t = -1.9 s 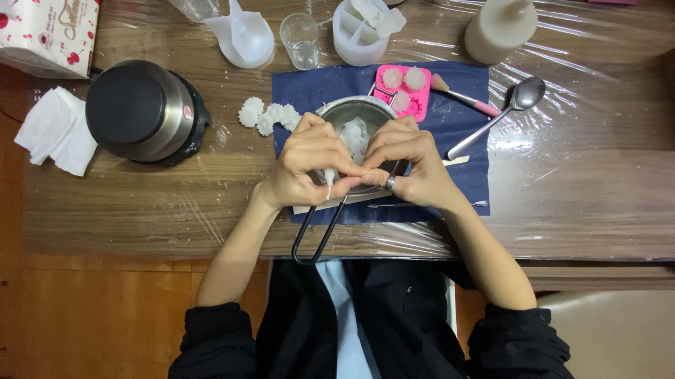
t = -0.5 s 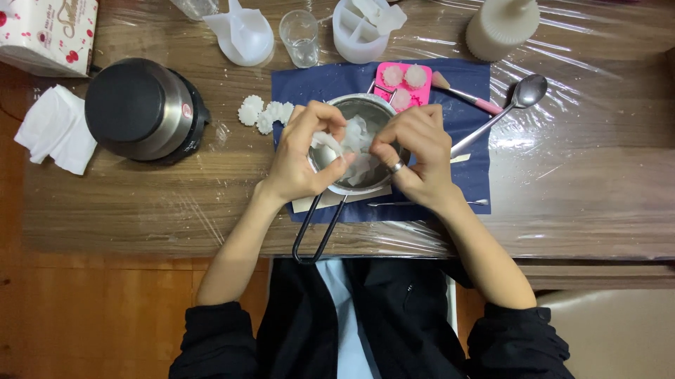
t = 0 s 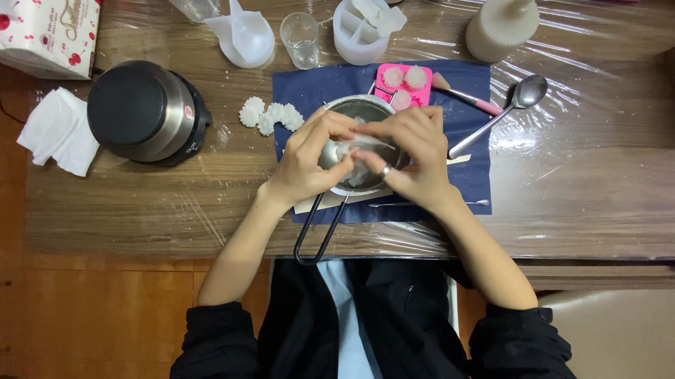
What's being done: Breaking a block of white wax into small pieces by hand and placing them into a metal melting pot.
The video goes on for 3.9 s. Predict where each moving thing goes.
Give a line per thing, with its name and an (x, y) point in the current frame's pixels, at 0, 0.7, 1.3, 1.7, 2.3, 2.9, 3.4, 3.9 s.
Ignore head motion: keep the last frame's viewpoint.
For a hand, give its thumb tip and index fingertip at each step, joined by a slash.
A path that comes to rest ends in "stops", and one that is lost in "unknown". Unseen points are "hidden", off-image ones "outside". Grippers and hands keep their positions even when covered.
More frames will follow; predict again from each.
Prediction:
left hand: (354, 148)/(355, 139) (369, 161)/(358, 149) (364, 157)/(359, 151) (359, 167)/(365, 135) (361, 151)/(351, 145) (365, 156)/(361, 147) (351, 152)/(352, 146) (361, 153)/(358, 131)
right hand: (352, 154)/(358, 129) (372, 145)/(370, 141) (378, 145)/(373, 152) (383, 143)/(374, 150) (351, 156)/(360, 134) (373, 144)/(368, 145) (377, 142)/(368, 131) (361, 148)/(361, 144)

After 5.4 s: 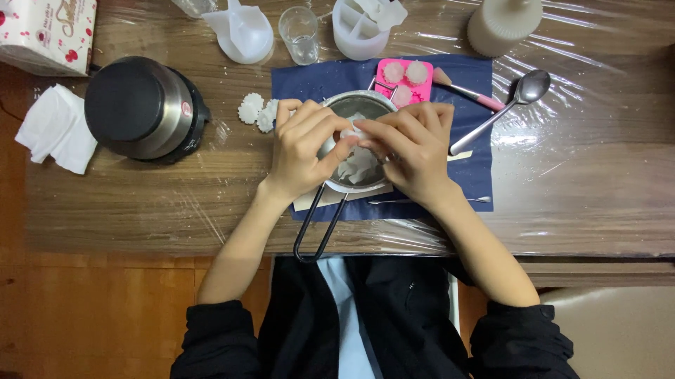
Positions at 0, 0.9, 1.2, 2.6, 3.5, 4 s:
left hand: (360, 135)/(352, 134) (348, 126)/(362, 125) (367, 149)/(356, 130) (360, 142)/(358, 132) (356, 138)/(360, 132) (371, 153)/(367, 120)
right hand: (359, 134)/(362, 128) (370, 131)/(369, 125) (363, 136)/(364, 130) (368, 140)/(371, 127) (373, 133)/(371, 127) (377, 126)/(371, 122)

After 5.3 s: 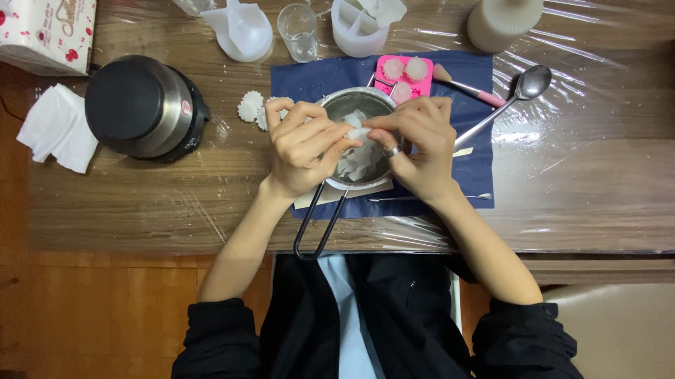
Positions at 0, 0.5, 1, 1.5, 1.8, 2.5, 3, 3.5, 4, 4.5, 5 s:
white wax piece: (359, 134) (356, 132) (361, 136) (363, 135) (363, 137) (352, 136) (347, 138) (339, 115) (334, 118) stops
thin metal spatula tool: (430, 197) (430, 197) (430, 197) (430, 197) (430, 197) (430, 197) (430, 197) (416, 194) (400, 176) (379, 154) (354, 126)
left hand: (363, 134)/(352, 133) (361, 138)/(349, 136) (361, 144)/(354, 142) (356, 144)/(355, 143) (354, 142)/(365, 127) (356, 140)/(350, 135) (350, 144)/(345, 139) (343, 131)/(328, 105) (330, 123)/(338, 99) (337, 116)/(341, 104) (340, 120)/(328, 85)
right hand: (366, 128)/(366, 124) (364, 129)/(362, 121) (372, 122)/(362, 128) (375, 121)/(365, 133) (375, 126)/(372, 139) (355, 144)/(358, 133) (353, 150)/(356, 137) (412, 206)/(417, 188) (473, 201)/(470, 205) (364, 129)/(348, 107) (356, 133)/(343, 115)

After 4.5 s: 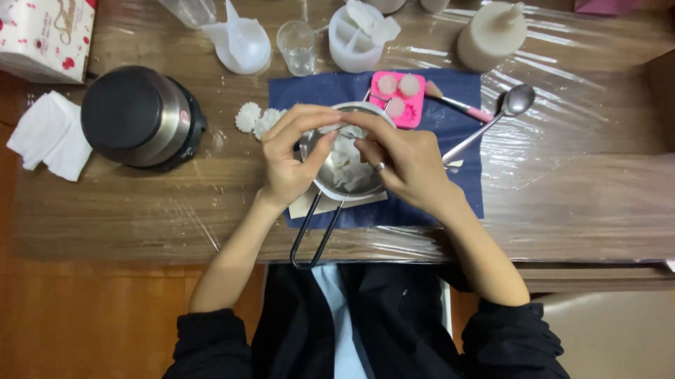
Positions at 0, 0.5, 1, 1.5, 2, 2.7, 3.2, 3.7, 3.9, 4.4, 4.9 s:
white wax piece: (331, 127) (333, 128) (334, 131) (332, 131) (335, 137) (345, 134) (341, 145) (337, 136) (330, 134) (322, 134) (321, 137)
thin metal spatula tool: (377, 166) (353, 139) (353, 141) (352, 142) (353, 145) (351, 148) (350, 148) (360, 142) (362, 143) (367, 147) (357, 149)
left hand: (336, 128)/(341, 117) (339, 133)/(328, 99) (344, 136)/(340, 129) (341, 136)/(339, 136) (340, 137)/(339, 139) (348, 152)/(330, 131) (345, 145)/(337, 138) (341, 137)/(335, 133) (336, 136)/(330, 133) (324, 139)/(318, 133) (329, 137)/(332, 133)
right hand: (362, 141)/(347, 120) (355, 145)/(342, 127) (358, 147)/(341, 129) (355, 146)/(338, 131) (354, 147)/(339, 133) (354, 152)/(340, 139) (351, 152)/(342, 140) (364, 146)/(351, 133) (378, 141)/(362, 126) (370, 151)/(353, 121) (365, 152)/(359, 120)

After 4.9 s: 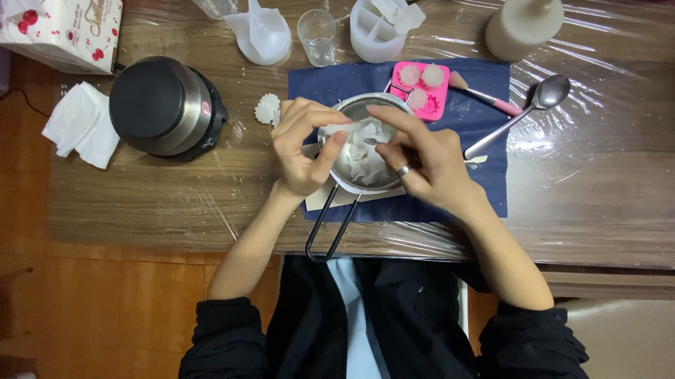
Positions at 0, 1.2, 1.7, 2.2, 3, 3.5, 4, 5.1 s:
white wax piece: (337, 130) (354, 136) (354, 137) (358, 134) (351, 131) (367, 132) (363, 127) (354, 127)
left hand: (345, 129)/(349, 126) (356, 139)/(359, 131) (353, 138)/(361, 130) (352, 135)/(361, 127) (339, 128)/(350, 107) (359, 134)/(365, 116) (354, 126)/(360, 113) (356, 127)/(360, 112)
right hand: (382, 145)/(376, 113) (381, 143)/(368, 131) (380, 140)/(369, 132) (380, 142)/(371, 136) (389, 138)/(367, 134) (380, 143)/(360, 126) (381, 139)/(358, 116) (379, 144)/(361, 124)

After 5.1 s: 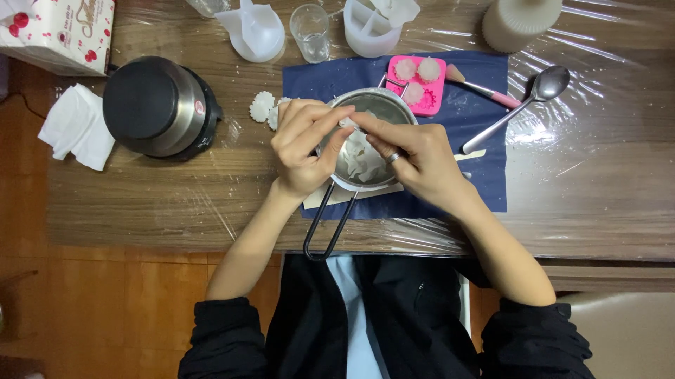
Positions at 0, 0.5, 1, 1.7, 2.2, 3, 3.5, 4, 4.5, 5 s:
white wax piece: (348, 123) (348, 125) (358, 128) (360, 129) (361, 130) (354, 127) (352, 131) (338, 114) (350, 126) (349, 127)
thin metal spatula tool: hidden hidden hidden (363, 133) (364, 135) (371, 131) (370, 134) (380, 131) (367, 134) (365, 133)
left hand: (350, 124)/(353, 108) (350, 124)/(353, 113) (350, 127)/(359, 121) (352, 129)/(356, 109) (358, 131)/(357, 116) (357, 129)/(355, 118) (355, 131)/(357, 119) (341, 120)/(340, 99) (352, 128)/(352, 114) (355, 125)/(354, 115)
right hand: (374, 141)/(355, 120) (372, 139)/(355, 123) (375, 137)/(357, 118) (372, 139)/(352, 120) (373, 140)/(353, 122) (372, 136)/(359, 127) (377, 134)/(363, 124) (386, 131)/(364, 117) (377, 138)/(357, 121) (370, 137)/(352, 121)

